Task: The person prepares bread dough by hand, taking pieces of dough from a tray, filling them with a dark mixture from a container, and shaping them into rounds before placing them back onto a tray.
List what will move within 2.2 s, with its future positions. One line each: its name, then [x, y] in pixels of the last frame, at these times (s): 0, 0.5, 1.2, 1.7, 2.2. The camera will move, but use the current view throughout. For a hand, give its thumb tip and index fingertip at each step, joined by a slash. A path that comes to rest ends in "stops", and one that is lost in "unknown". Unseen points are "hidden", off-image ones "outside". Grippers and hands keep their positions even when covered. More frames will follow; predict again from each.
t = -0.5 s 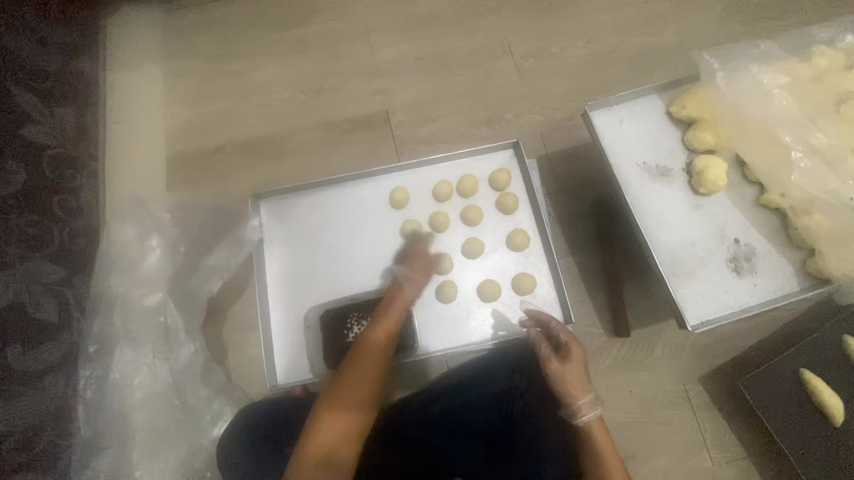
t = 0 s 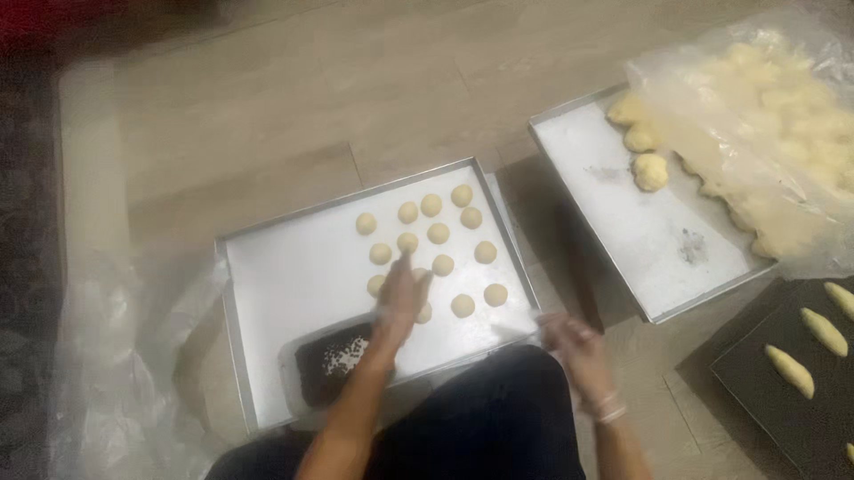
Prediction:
large pale yellow dough piece: [650, 171] [650, 172] [388, 359] [366, 379] [362, 387]
left hand: [431, 278]/[410, 258] [382, 337]/[377, 319] [374, 329]/[373, 315] [333, 351]/[363, 348] [319, 351]/[361, 357]
right hand: [554, 322]/[540, 318] [645, 179]/[661, 170] [406, 372]/[422, 312] [388, 364]/[395, 338] [374, 387]/[378, 355]

